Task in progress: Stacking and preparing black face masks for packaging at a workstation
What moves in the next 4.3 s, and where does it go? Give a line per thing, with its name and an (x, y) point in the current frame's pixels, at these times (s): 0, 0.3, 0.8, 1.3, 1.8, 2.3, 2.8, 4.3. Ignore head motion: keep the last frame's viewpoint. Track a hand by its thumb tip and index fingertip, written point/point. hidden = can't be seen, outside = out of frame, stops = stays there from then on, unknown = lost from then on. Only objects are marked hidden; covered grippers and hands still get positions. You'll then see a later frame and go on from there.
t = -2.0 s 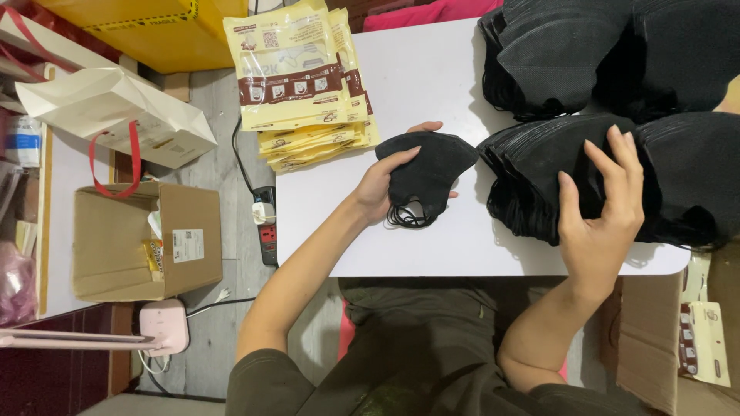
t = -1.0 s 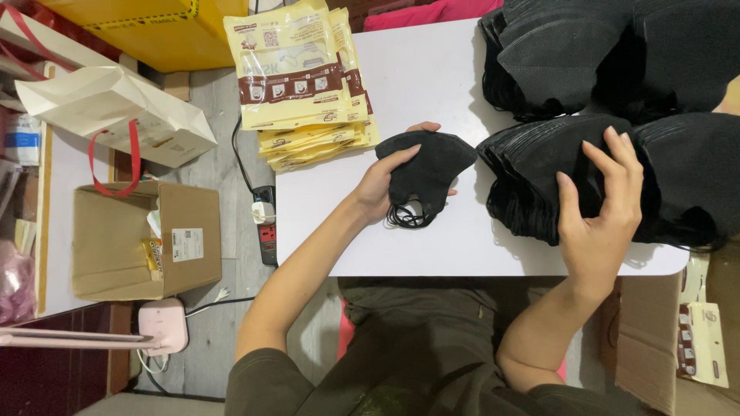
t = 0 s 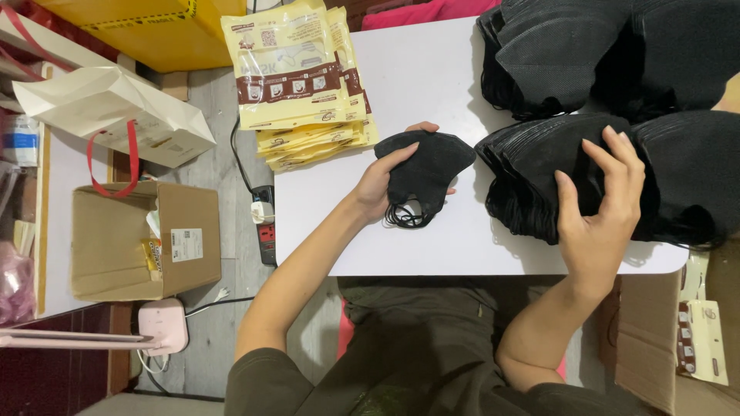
black face mask: (568, 158) (568, 158) (568, 158) (568, 158) (568, 160) (571, 159) (570, 166) (575, 188)
right hand: (566, 170)/(587, 145) (565, 170)/(588, 144) (563, 169)/(587, 146) (561, 169)/(587, 145) (561, 168)/(589, 147) (562, 168)/(585, 146) (567, 170)/(584, 169) (604, 199)/(604, 197)

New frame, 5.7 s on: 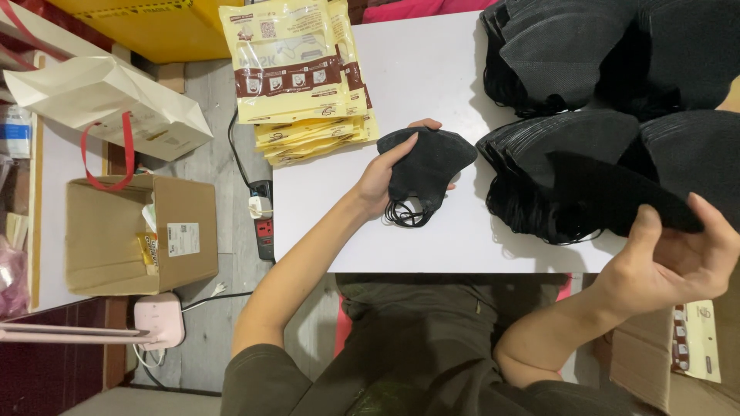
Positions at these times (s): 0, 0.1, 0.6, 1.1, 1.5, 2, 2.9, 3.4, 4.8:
black face mask: (616, 194) (615, 198) (623, 214) (617, 220) (610, 217) (604, 214) (566, 241) (473, 248) (430, 205)
right hand: (652, 207)/(693, 199) (655, 207)/(693, 200) (673, 227)/(687, 223) (665, 224)/(677, 226) (658, 222)/(667, 233) (652, 219)/(667, 221) (612, 237)/(632, 235) (515, 243)/(519, 233) (464, 207)/(473, 203)

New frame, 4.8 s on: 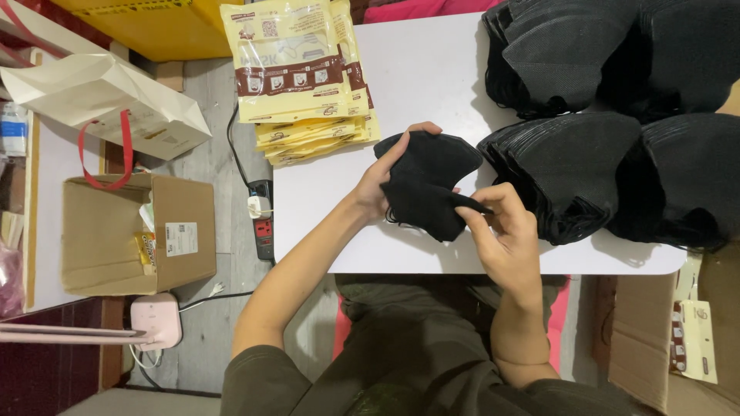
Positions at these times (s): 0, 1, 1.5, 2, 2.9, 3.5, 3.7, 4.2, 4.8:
bunch of black face masks: (430, 159) (427, 172) (425, 172) (426, 173) (428, 173) (427, 174) (427, 174) (427, 178) (434, 172)
black face mask: (430, 206) (423, 177) (424, 175) (426, 174) (428, 175) (427, 175) (427, 176) (427, 180) (434, 172)
left hand: (408, 131)/(443, 129) (371, 133)/(443, 133) (413, 141)/(436, 134) (414, 151)/(432, 135) (419, 159)/(430, 138) (418, 159)/(427, 144) (420, 156)/(432, 137) (418, 156)/(433, 144) (427, 161)/(450, 129)
right hand: (464, 208)/(473, 204) (457, 170)/(465, 201) (451, 166)/(458, 197) (464, 164)/(454, 191) (467, 164)/(455, 194) (467, 165)/(453, 194) (467, 165)/(454, 193) (461, 167)/(451, 194) (472, 165)/(457, 191)

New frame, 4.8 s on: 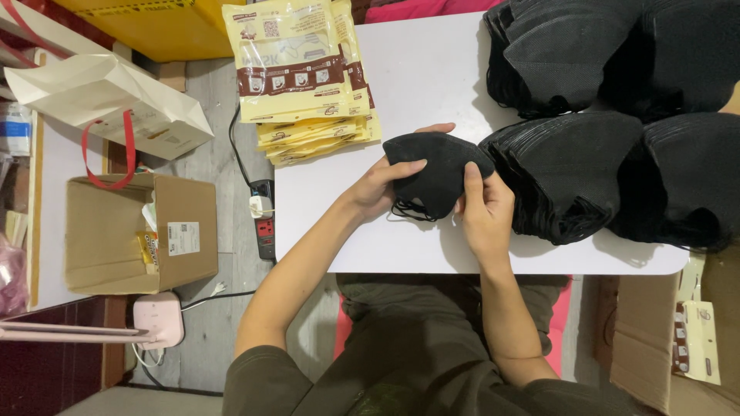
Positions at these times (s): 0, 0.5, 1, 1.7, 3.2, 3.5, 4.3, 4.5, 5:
bunch of black face masks: (435, 172) (434, 173) (423, 163) (421, 158) (426, 160) (431, 162) (427, 161) stops
black face mask: (435, 172) (434, 173) (423, 163) (421, 158) (426, 160) (431, 162) (427, 161) stops
left hand: (427, 160)/(451, 129) (436, 152)/(457, 144) (423, 133)/(443, 124) (420, 144)/(429, 120) (419, 134)/(434, 115) (425, 136)/(439, 114) (419, 130)/(434, 119) stops
right hand: (472, 164)/(457, 191) (470, 166)/(456, 190) (457, 191)/(456, 226) (570, 185)/(570, 200) (564, 173)/(599, 137) (564, 170)/(608, 133) (563, 167)/(613, 133) (562, 168)/(616, 135) (567, 173)/(592, 154)

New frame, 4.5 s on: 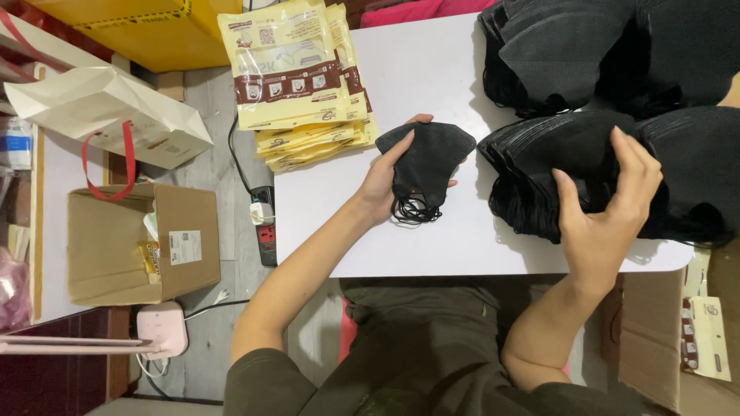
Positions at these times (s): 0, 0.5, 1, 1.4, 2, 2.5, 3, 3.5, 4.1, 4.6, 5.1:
black face mask: (571, 155) (574, 150) (575, 157) (594, 192) (594, 236) (528, 220) (457, 247) (430, 214) (427, 186) (421, 182) (423, 181)
left hand: (415, 133)/(429, 121) (414, 132)/(429, 120) (413, 131)/(428, 119) (410, 130)/(427, 119) (410, 131)/(427, 123) (411, 131)/(428, 122) (412, 129)/(433, 120) (410, 129)/(434, 122) (402, 127)/(436, 126) (367, 122)/(440, 131) (348, 135)/(440, 133)
right hand: (562, 167)/(615, 131) (567, 171)/(591, 152) (600, 188)/(620, 161) (605, 186)/(709, 170) (661, 228)/(649, 236) (581, 217)/(577, 216) (496, 236)/(493, 235) (466, 211)/(460, 215) (462, 182)/(457, 192) (454, 176)/(455, 209) (460, 170)/(459, 191)

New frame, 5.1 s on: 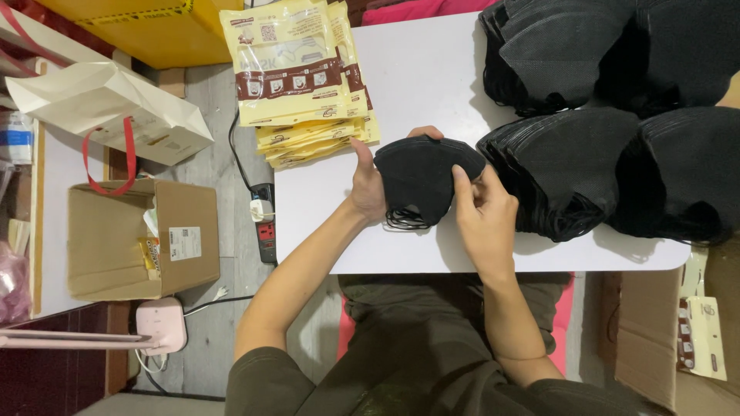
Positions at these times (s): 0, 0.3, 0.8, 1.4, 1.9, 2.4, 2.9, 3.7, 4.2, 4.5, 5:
left hand: (350, 132)/(442, 131) (401, 151)/(441, 140) (406, 152)/(444, 131) (421, 146)/(442, 136) (420, 140)/(440, 133) (421, 140)/(439, 136) (419, 140)/(437, 136) (421, 153)/(446, 135) (414, 141)/(431, 115) (417, 143)/(426, 124) (419, 144)/(431, 130)
right hand: (462, 169)/(460, 190) (463, 168)/(457, 180) (473, 159)/(458, 173) (473, 157)/(458, 174) (468, 159)/(456, 186) (466, 160)/(455, 187) (462, 160)/(454, 186) (465, 164)/(452, 187) (492, 201)/(485, 223) (565, 199)/(556, 227) (596, 167)/(594, 169)

